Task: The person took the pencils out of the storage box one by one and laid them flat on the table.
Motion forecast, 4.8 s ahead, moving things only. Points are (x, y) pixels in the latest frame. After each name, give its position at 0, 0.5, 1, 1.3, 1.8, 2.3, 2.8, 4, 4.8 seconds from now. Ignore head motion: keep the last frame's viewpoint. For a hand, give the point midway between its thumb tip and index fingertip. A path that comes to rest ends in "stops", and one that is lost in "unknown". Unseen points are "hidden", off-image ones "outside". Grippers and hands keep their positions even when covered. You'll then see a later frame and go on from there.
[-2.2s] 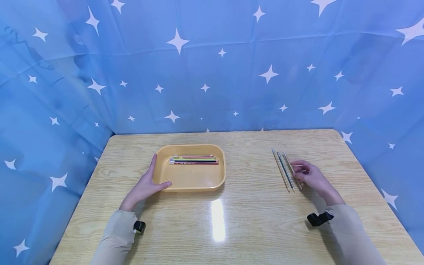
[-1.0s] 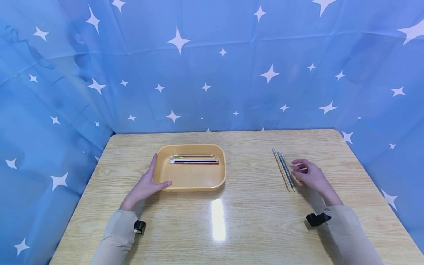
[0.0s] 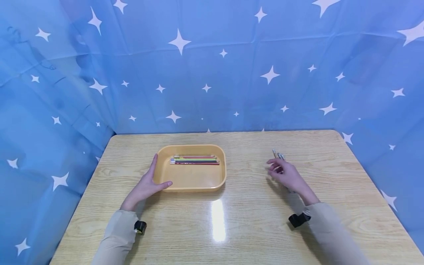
right hand: (274, 168) (245, 166) (233, 160) (219, 161) (207, 163) (202, 165) (201, 167) (200, 171) (199, 166)

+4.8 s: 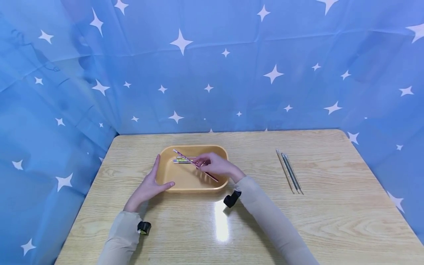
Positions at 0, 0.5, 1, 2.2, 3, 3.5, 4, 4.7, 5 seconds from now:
dark red pencil: (196, 166) (205, 165) (220, 165) (262, 165) (289, 168) (300, 170) stops
right hand: (201, 167) (210, 166) (225, 166) (267, 166) (294, 167) (304, 170) (304, 170) (306, 166) (301, 164)

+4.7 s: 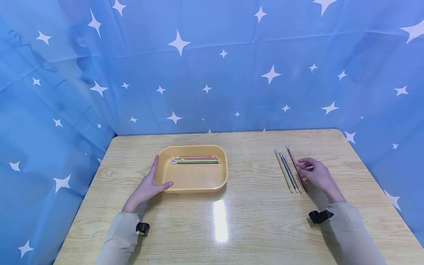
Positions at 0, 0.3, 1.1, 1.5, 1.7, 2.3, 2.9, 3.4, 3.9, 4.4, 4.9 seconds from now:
right hand: (303, 166) (299, 164) (267, 161) (260, 158) (256, 158) (243, 157) (234, 157) (224, 158) (210, 161) (203, 164) (202, 164)

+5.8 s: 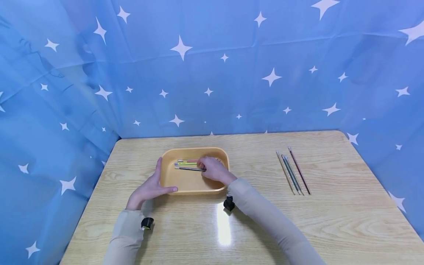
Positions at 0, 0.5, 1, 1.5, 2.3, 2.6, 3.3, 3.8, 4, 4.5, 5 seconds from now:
dark navy striped pencil: (198, 170) (197, 173) (196, 174) (196, 171) (204, 165) (213, 165) (234, 168) (251, 171) (260, 174) (277, 177) (293, 174)
right hand: (205, 170) (204, 172) (202, 175) (199, 172) (207, 165) (215, 165) (237, 167) (254, 169) (263, 172) (280, 175) (296, 170)

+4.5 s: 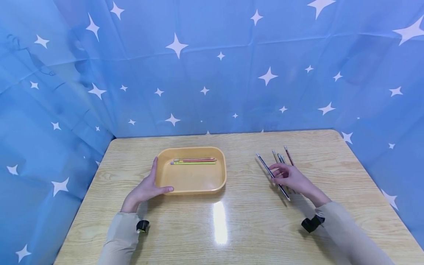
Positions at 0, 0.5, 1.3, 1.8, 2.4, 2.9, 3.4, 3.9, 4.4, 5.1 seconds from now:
dark navy striped pencil: (273, 177) (289, 173) (302, 171) stops
right hand: (276, 174) (292, 169) (305, 169) (306, 169) (305, 169) (302, 162) (279, 161) (260, 159) (242, 158) (217, 160)

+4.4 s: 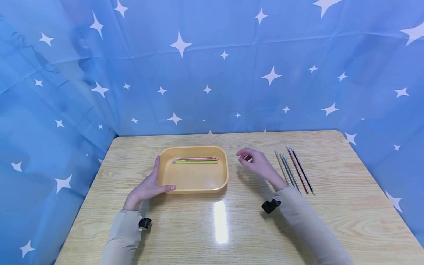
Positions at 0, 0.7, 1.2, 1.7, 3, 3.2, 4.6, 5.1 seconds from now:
yellow-green pencil: (195, 163) (195, 163) (195, 163) (195, 163) (196, 165) (196, 165) (194, 172) (193, 167)
right hand: (244, 158) (219, 160) (208, 162) (202, 163) (201, 165) (201, 166) (200, 172) (199, 168)

